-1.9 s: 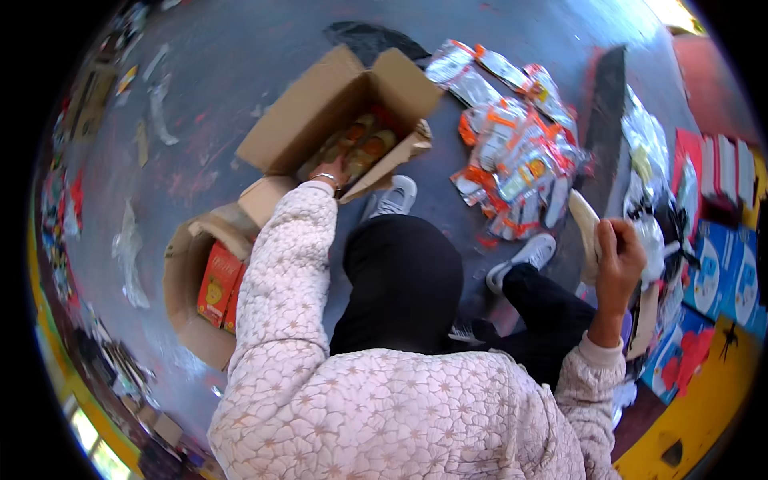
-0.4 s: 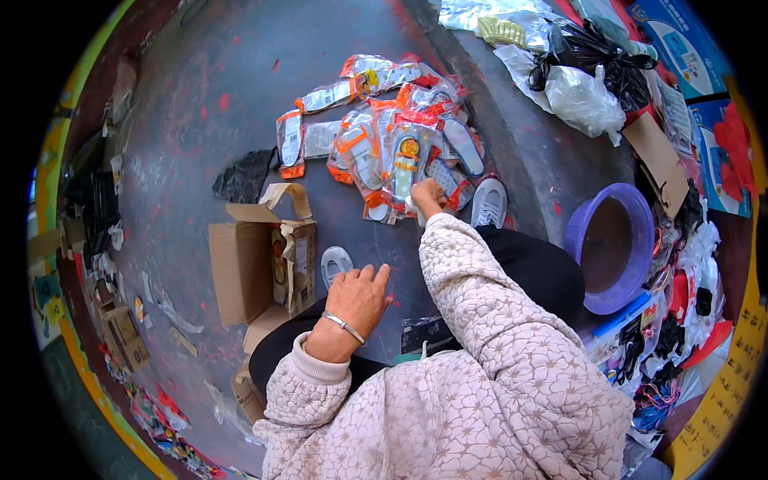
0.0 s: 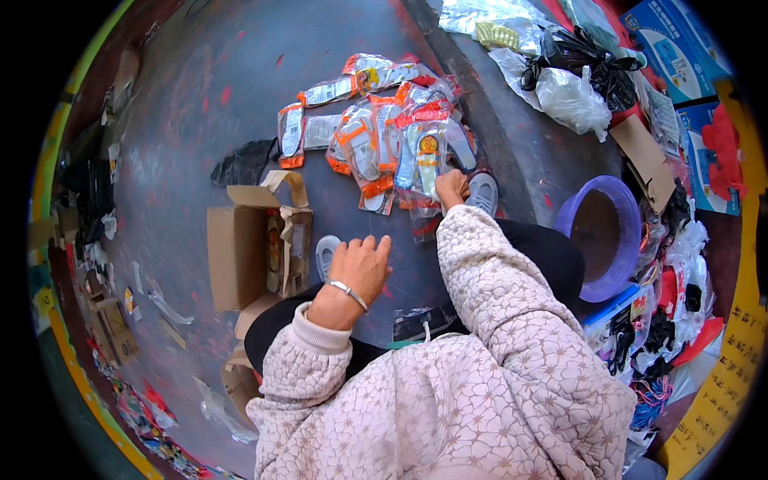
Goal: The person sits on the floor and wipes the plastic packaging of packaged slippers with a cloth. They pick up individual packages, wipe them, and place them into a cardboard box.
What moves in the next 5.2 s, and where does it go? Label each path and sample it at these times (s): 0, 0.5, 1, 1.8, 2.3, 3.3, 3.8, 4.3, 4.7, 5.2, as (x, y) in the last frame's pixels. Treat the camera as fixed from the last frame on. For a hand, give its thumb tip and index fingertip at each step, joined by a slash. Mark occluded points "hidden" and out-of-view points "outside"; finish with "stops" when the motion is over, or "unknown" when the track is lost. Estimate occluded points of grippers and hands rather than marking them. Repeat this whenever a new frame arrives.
cream wiping cloth: (436, 190) (465, 179) (399, 196) (385, 186) (379, 214) (409, 200) (382, 216) (391, 194) (388, 233) (388, 190)
packaged green dotted insoles: (406, 162) (406, 162) (406, 162) (373, 140) (180, 267) (138, 279) (195, 277) (271, 236) (275, 375) (294, 366)
packaged green dotted insoles: (428, 158) (443, 142) (428, 141) (428, 141) hidden hidden hidden hidden hidden hidden
left hand: (384, 271)/(384, 241) (387, 268)/(387, 239) (388, 281)/(387, 253) (380, 266)/(380, 237) (235, 178)/(284, 151) (202, 190)/(212, 162) (257, 174)/(270, 151) (300, 183)/(348, 181) (316, 211)/(317, 170) (337, 205)/(341, 192)
right hand: (443, 177)/(449, 178) (473, 165)/(475, 162) (391, 173)/(406, 175) (369, 164)/(371, 169) (328, 176)/(322, 173) (366, 157)/(377, 168) (344, 177)/(334, 149) (364, 140)/(365, 131) (342, 171)/(344, 186) (352, 130)/(360, 127)

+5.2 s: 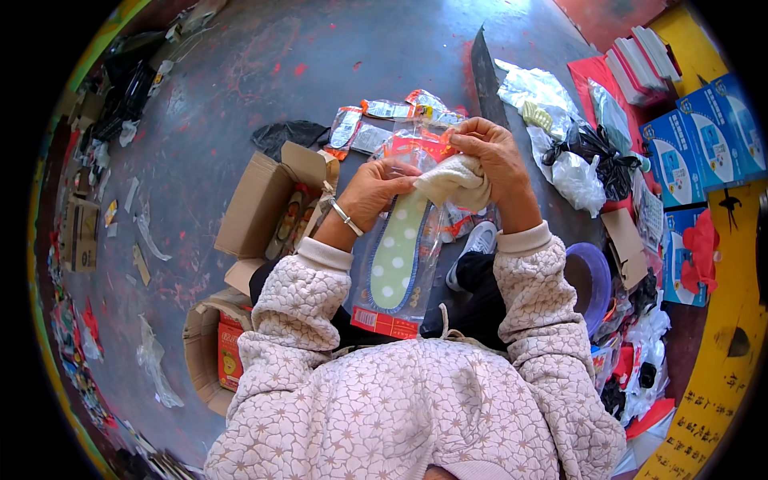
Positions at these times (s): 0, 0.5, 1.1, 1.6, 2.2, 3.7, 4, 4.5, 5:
cream wiping cloth: (457, 181) (462, 175) (488, 158) (441, 154) (491, 169) (452, 211) (469, 180) (457, 132) (448, 196)
packaged green dotted insoles: (398, 240) (405, 239) (392, 246) (388, 261) (383, 255) (323, 226) (341, 235) (388, 252) (404, 197)
left hand: (413, 180)/(417, 174) (417, 185)/(416, 182) (414, 191)/(428, 164) (423, 207)/(434, 163) (414, 197)/(430, 149) (332, 149)/(327, 113) (355, 161)/(348, 113) (419, 200)/(425, 137) (412, 173)/(386, 113)
right hand: (454, 134)/(456, 136) (465, 127)/(465, 137) (501, 115)/(497, 118) (448, 127)/(458, 129) (480, 117)/(482, 132) (427, 187)/(432, 182) (477, 129)/(469, 142) (471, 118)/(480, 125) (426, 151)/(424, 162)

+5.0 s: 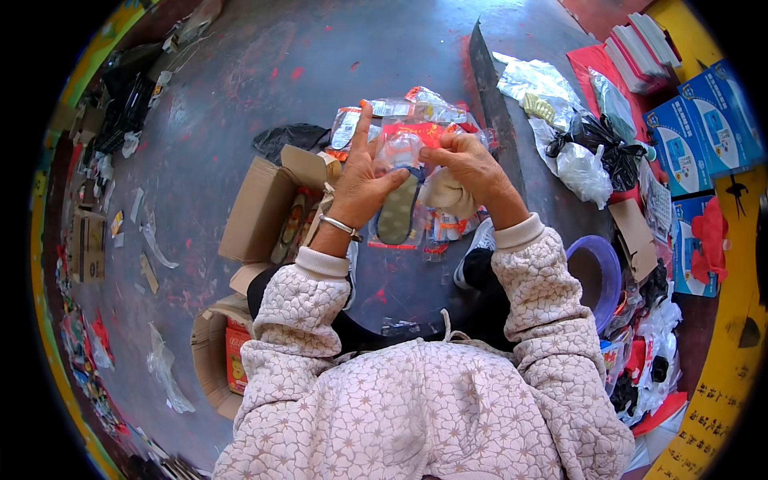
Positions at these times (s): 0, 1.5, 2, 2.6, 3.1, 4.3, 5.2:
cream wiping cloth: (446, 192) (464, 199) (469, 192) (461, 201) (437, 148) (544, 132) (446, 206)
packaged green dotted insoles: (401, 194) (436, 229) (434, 213) (417, 203) (428, 128) (416, 165) (407, 132)
left hand: (408, 170)/(378, 111) (384, 149)/(392, 142) (385, 140)/(391, 126) (403, 157)/(402, 150) (377, 150)/(396, 137) (383, 196)/(391, 163) (384, 174)/(388, 149)
right hand: (421, 147)/(421, 159) (440, 155)/(435, 140) (457, 146)/(465, 148) (433, 170)/(427, 167) (418, 178)/(410, 165) (544, 97)/(537, 98) (422, 159)/(414, 162)

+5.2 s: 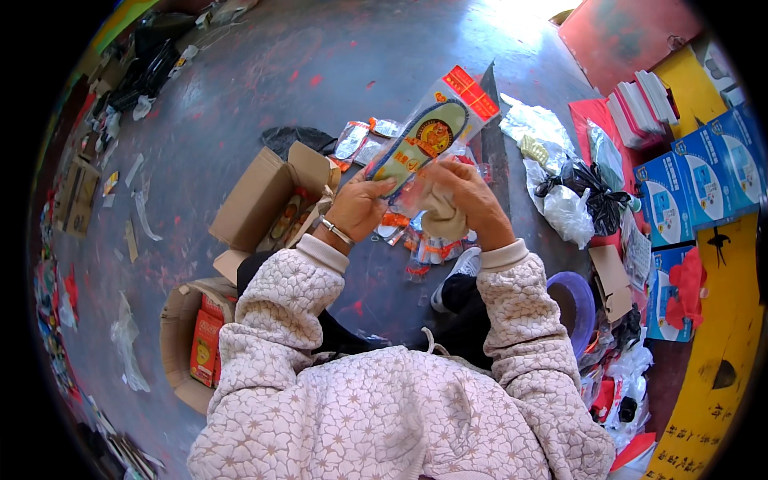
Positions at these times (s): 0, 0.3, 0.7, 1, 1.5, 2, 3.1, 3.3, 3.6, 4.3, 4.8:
cream wiping cloth: (443, 216) (463, 218) (478, 197) (467, 202) (435, 201) (440, 199) hidden hidden (466, 230) (460, 210) (451, 238)
packaged green dotted insoles: (420, 144) (433, 159) (392, 100) (243, 191) (310, 216) (309, 221) hidden hidden hidden hidden hidden
packaged green dotted insoles: hidden hidden hidden hidden hidden hidden (449, 203) (446, 202) (461, 200) (424, 171) (394, 161)
left hand: (393, 176)/(399, 156) (395, 176)/(418, 161) (338, 164)/(346, 142) (218, 219)/(220, 199) (286, 228)/(290, 217) (298, 224)/(292, 215) (399, 283)/(413, 264) (389, 277)/(398, 262) (397, 280)/(406, 265) (412, 147)/(430, 159) (383, 134)/(407, 139)
right hand: (429, 170)/(421, 172) (445, 181)/(438, 185) (478, 163)/(472, 170) (468, 166)/(465, 173) (428, 170)/(430, 178) (435, 171)/(438, 179) (439, 214)/(449, 215) (438, 212)/(446, 214) (468, 208)/(470, 210) (443, 170)/(437, 172) (419, 200)/(415, 208)

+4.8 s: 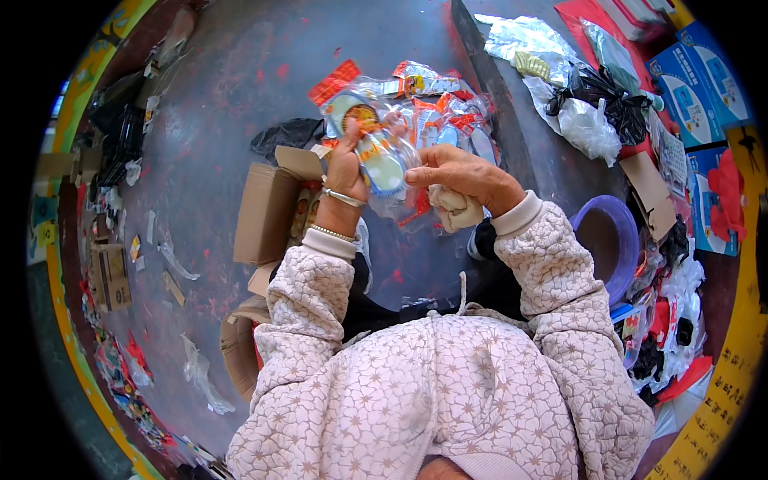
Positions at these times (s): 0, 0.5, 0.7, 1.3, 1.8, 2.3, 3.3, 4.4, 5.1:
cream wiping cloth: (455, 206) (446, 204) (441, 202) (454, 187) (427, 160) (400, 135) (485, 119) (444, 182) (454, 162)
packaged green dotted insoles: (368, 142) (340, 124) (363, 129) (359, 131) (449, 201) (409, 183) (398, 152) (407, 153) (428, 124)
left hand: (347, 117)/(377, 108) (322, 113)/(347, 101) (353, 116)/(374, 109) (386, 140)/(404, 125) (438, 241)/(460, 212) (393, 166)/(420, 153) (408, 187)/(423, 151) (391, 173)/(375, 118) (395, 163)/(353, 101)
right hand: (405, 177)/(407, 183) (406, 159)/(407, 164) (402, 160)/(399, 162) (426, 132)/(424, 142) (434, 99)/(452, 101) (399, 127)/(407, 124) (484, 80)/(487, 86) (409, 152)/(406, 141) (434, 135)/(436, 123)

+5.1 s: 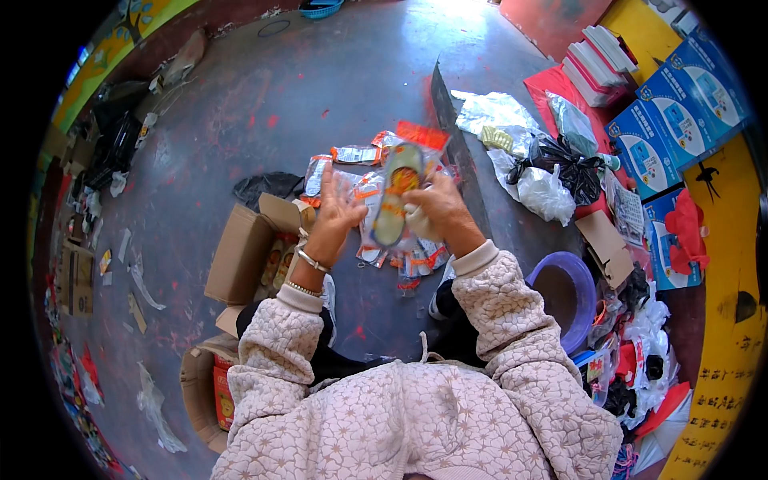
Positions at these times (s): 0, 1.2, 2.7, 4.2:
cream wiping cloth: (420, 223) (482, 164) (415, 214) (405, 224)
packaged green dotted insoles: (401, 188) (396, 207) (272, 299) (279, 304)
left hand: (372, 217)/(342, 160) (359, 224)/(368, 206) (300, 303)/(286, 291) (270, 300)/(269, 298)
right hand: (405, 198)/(407, 188) (491, 137)/(493, 137) (397, 186)/(401, 191) (389, 196)/(394, 201)

